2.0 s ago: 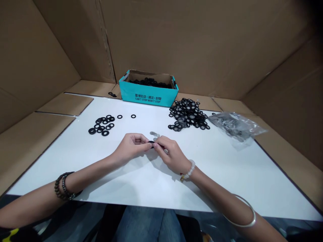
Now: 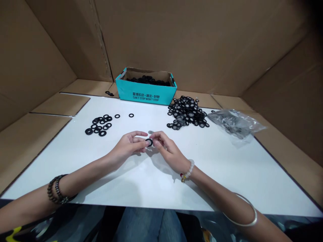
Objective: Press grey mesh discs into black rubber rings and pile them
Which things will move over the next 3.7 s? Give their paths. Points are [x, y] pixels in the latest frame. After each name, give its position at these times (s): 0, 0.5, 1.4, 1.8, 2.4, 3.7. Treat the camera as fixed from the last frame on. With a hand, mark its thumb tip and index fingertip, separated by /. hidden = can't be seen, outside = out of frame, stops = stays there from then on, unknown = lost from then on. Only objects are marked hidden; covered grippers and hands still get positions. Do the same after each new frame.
black rubber ring: [105, 128] [105, 128] [130, 132] [141, 134] [139, 131] [151, 138]
grey mesh disc: hidden hidden hidden hidden [160, 199] [150, 140]
left hand: [151, 143]/[148, 137] [152, 146]/[147, 137] [111, 123]/[108, 121] [143, 137]/[140, 133] [143, 132]/[138, 130] [153, 141]/[148, 142]
right hand: [154, 142]/[150, 141] [148, 149]/[150, 145] [150, 143]/[147, 140] [146, 147]/[145, 147] [157, 215]/[151, 212] [150, 139]/[153, 141]

